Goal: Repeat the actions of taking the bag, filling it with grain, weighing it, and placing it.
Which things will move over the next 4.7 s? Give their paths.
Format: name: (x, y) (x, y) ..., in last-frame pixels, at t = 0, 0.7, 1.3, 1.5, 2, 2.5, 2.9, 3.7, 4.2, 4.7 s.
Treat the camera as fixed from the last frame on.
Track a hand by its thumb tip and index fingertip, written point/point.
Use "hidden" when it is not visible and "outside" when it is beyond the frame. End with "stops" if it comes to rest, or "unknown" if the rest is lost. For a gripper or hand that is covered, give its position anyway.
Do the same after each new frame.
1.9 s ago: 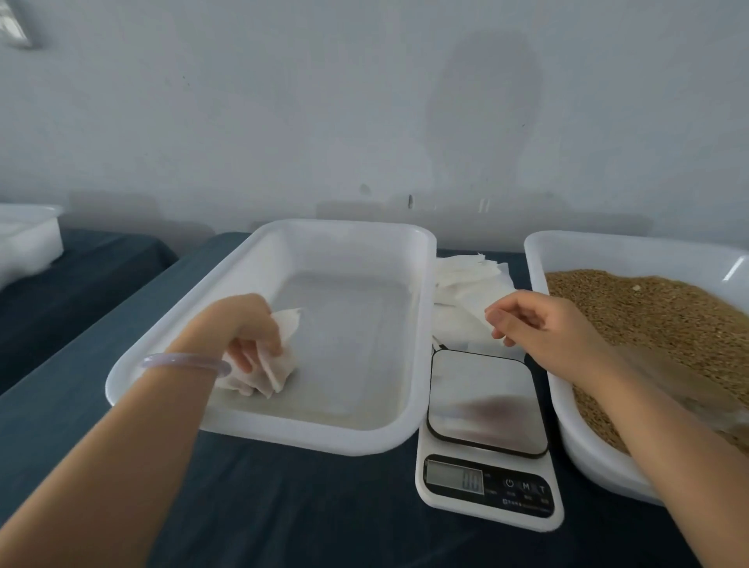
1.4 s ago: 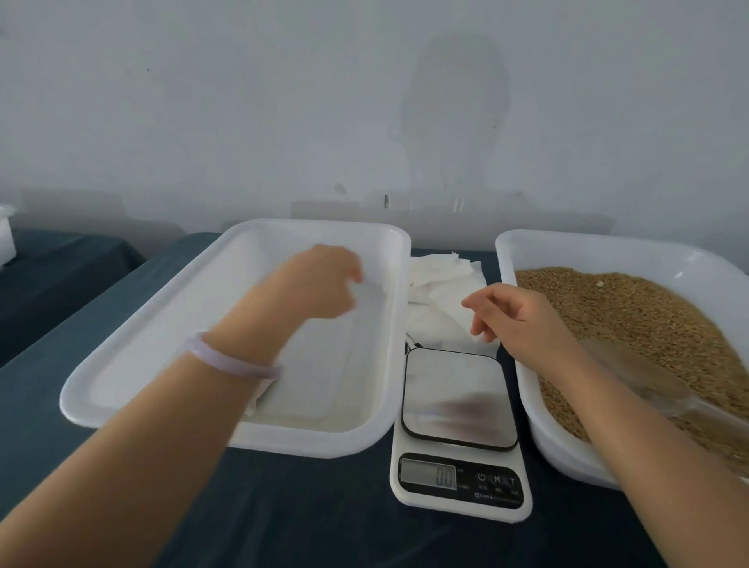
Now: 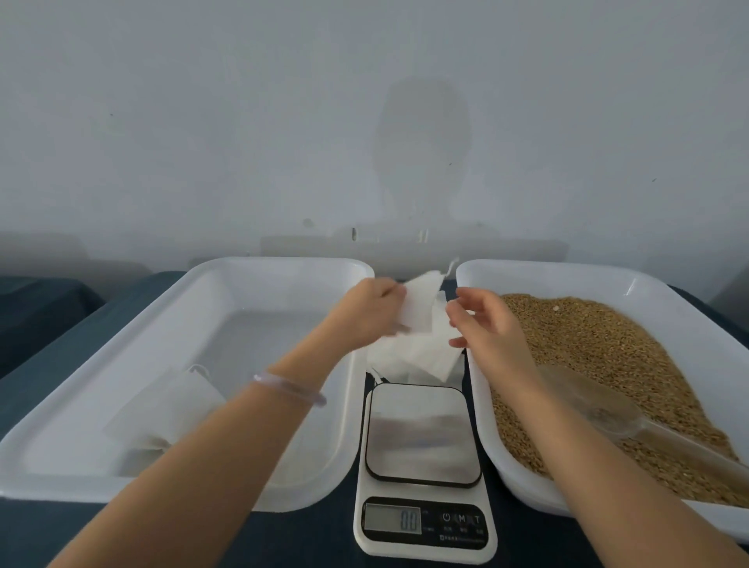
white drawstring filter bag: (419, 301) (416, 348) (416, 356) (415, 351) (415, 349) (429, 341) (436, 379) (431, 381) (432, 390) (432, 383)
left hand: (398, 285)/(396, 309) (409, 297)/(415, 340) (425, 333)/(406, 355) (423, 333)/(400, 348) (418, 322)/(404, 338) (451, 366)/(438, 302) (455, 402)/(469, 359) (451, 421)/(463, 374) (459, 412)/(455, 399) (466, 385)/(463, 374)
right hand: (445, 304)/(453, 289) (438, 328)/(433, 328) (426, 339)/(441, 311) (427, 342)/(437, 317) (434, 329)/(421, 333) (433, 350)/(413, 341) (450, 406)/(422, 325) (447, 451)/(422, 399) (494, 398)/(468, 348) (653, 458)/(647, 434)

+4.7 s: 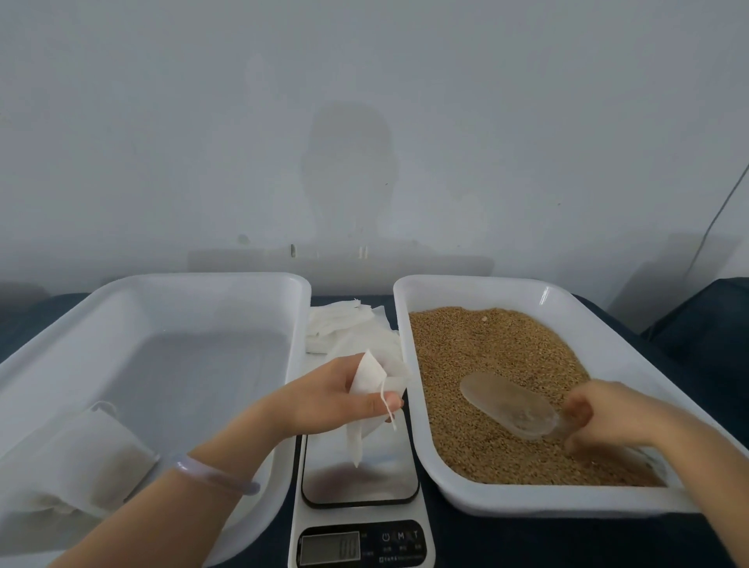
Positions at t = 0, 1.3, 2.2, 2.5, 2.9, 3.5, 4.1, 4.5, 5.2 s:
white drawstring filter bag: (367, 401) (367, 396) (366, 396) (376, 367) (464, 365) (480, 389) (473, 384) (456, 373) (463, 378)
clear plastic scoop: (521, 410) (493, 367) (489, 370) (490, 337) (568, 325) (550, 340) (553, 322) (507, 405) (536, 331)
left hand: (400, 400)/(398, 389) (397, 382)/(403, 380) (400, 382)/(400, 380) (417, 360)/(407, 354) (498, 366)/(468, 336) (510, 391)/(466, 362) (496, 364)/(458, 366) (467, 344)/(452, 361) (482, 382)/(456, 358)
right hand: (566, 451)/(561, 430) (526, 369)/(525, 368) (523, 375)/(517, 373) (531, 353)/(518, 335) (643, 323)/(608, 302) (596, 300)/(566, 284) (608, 307)/(593, 288) (535, 397)/(528, 386) (598, 322)/(578, 302)

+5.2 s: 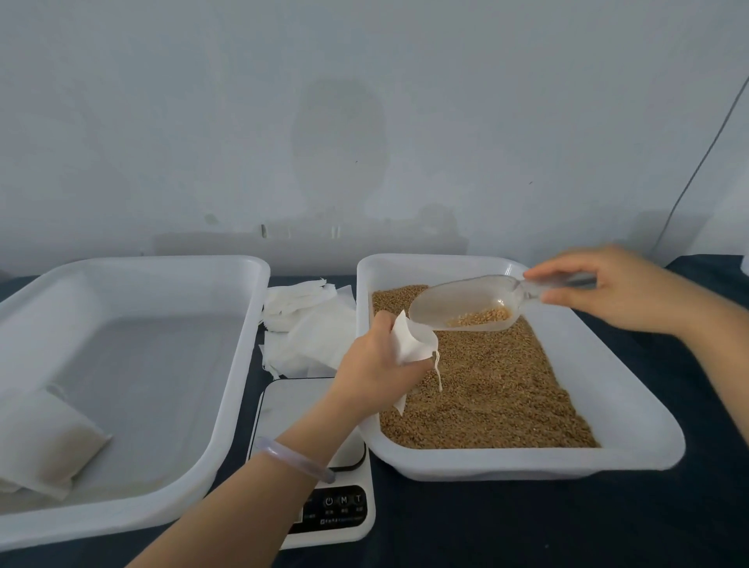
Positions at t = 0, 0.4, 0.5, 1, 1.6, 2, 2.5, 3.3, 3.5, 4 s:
white drawstring filter bag: (411, 351) (406, 352) (406, 352) (407, 352) (405, 353) (406, 353) (404, 354) (404, 356) (386, 352) (297, 345)
clear plastic scoop: (474, 303) (470, 295) (464, 298) (470, 286) (458, 382) (486, 297) (463, 297) (473, 381) (467, 379) (472, 383)
left hand: (428, 355)/(405, 332) (440, 348)/(405, 335) (439, 347)/(406, 336) (442, 348)/(406, 337) (437, 346)/(402, 341) (439, 349)/(403, 341) (439, 347)/(407, 335) (418, 330)/(414, 354) (398, 313)/(424, 331) (322, 335)/(328, 312)
right hand: (535, 294)/(518, 275) (530, 264)/(510, 246) (524, 266)/(502, 248) (531, 265)/(517, 244) (495, 375)/(482, 360) (547, 294)/(531, 277) (518, 279)/(511, 252) (505, 382)/(505, 371) (479, 372)/(463, 348) (297, 361)/(306, 357)

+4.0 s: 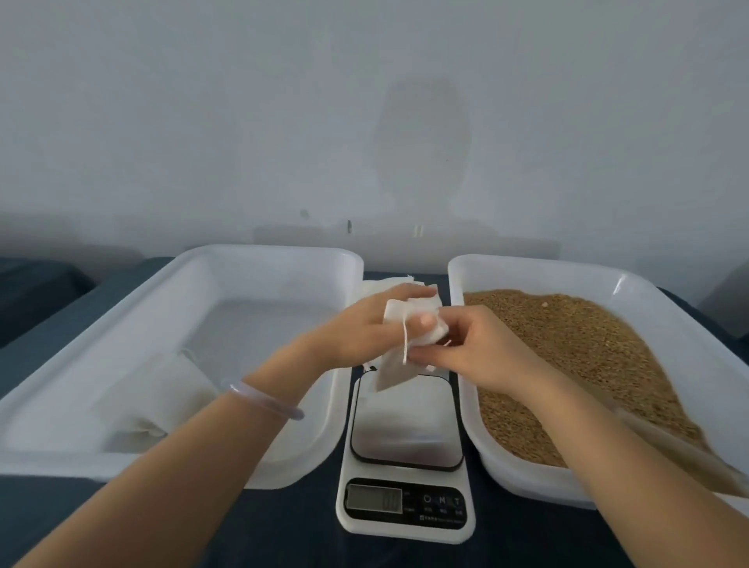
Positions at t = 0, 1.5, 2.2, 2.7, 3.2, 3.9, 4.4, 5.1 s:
white drawstring filter bag: (407, 340) (403, 392) (405, 390) (404, 391) (404, 391) (397, 355) (211, 407) (189, 400)
left hand: (437, 333)/(437, 310) (406, 386)/(384, 381) (404, 384)/(392, 376) (408, 386)/(386, 378) (405, 385)/(388, 380) (398, 355)/(370, 351) (199, 394)/(207, 383) (354, 340)/(355, 319)
right hand: (405, 356)/(414, 353) (404, 390)/(417, 387) (402, 392)/(413, 370) (400, 400)/(411, 371) (400, 400)/(411, 372) (396, 364)/(404, 337) (391, 367)/(398, 347) (407, 359)/(404, 349)

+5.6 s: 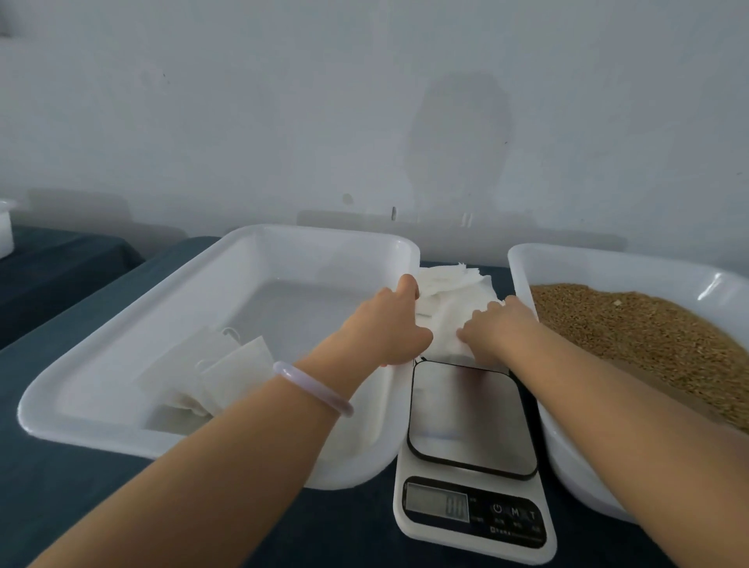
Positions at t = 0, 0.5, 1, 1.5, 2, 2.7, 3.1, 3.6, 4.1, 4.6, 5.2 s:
white drawstring filter bag: (463, 314) (479, 310) (507, 309) (517, 312) (479, 324) (485, 342) (502, 322) (499, 322) (497, 327) (499, 331) (496, 343)
left hand: (412, 329)/(412, 299) (453, 315)/(424, 281) (475, 312)/(478, 305) (496, 309)/(507, 324) (483, 315)/(470, 310) (488, 322)/(476, 300) (518, 335)/(503, 336) (488, 318)/(458, 345) (494, 344)/(455, 339) (524, 378)/(519, 300) (513, 382)/(502, 360)
right hand: (482, 345)/(467, 331) (465, 296)/(489, 286) (512, 313)/(501, 292) (508, 308)/(500, 298) (498, 327)/(507, 299) (524, 333)/(500, 343) (501, 326)/(508, 331) (511, 310)/(517, 312) (514, 317)/(500, 306) (527, 346)/(492, 354) (622, 358)/(597, 326)

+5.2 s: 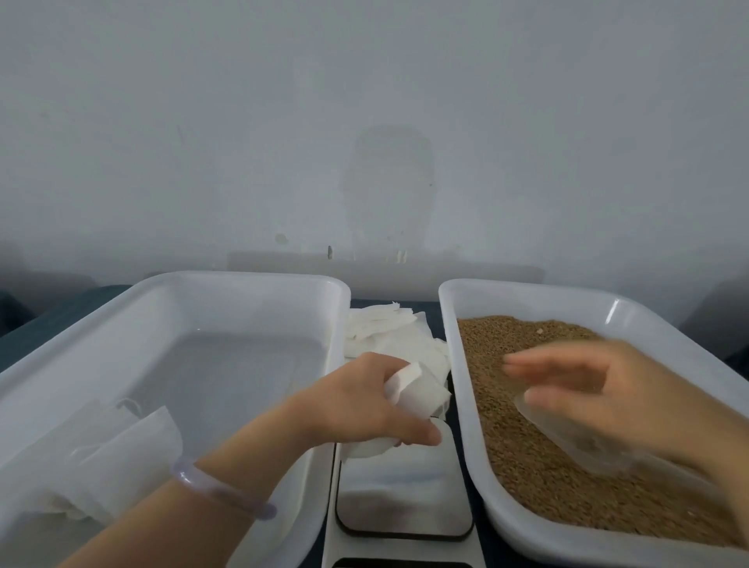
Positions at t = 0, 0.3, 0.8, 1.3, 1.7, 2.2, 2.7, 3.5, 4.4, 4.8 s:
white drawstring filter bag: (410, 401) (406, 384) (399, 382) (408, 383) (406, 382) (408, 379) (563, 395) (540, 395) stops
clear plastic scoop: (582, 439) (585, 438) (544, 359) (537, 422) (539, 428) (558, 413) (602, 404) (667, 378) (635, 358) (621, 355)
left hand: (438, 434)/(426, 411) (442, 424)/(426, 383) (437, 425)/(424, 396) (444, 426)/(423, 404) (440, 422)/(424, 403) (449, 419)/(427, 395) (609, 443)/(565, 384) (586, 423)/(527, 381) (571, 424)/(531, 384) (556, 417)/(526, 393)
right hand: (533, 400)/(512, 366) (640, 493)/(631, 461) (569, 402)/(570, 384) (584, 448)/(569, 421) (585, 438)/(560, 418) (610, 421)/(584, 399) (622, 408)/(602, 390) (741, 368)/(703, 343) (691, 315)/(665, 308) (691, 320)/(653, 291)

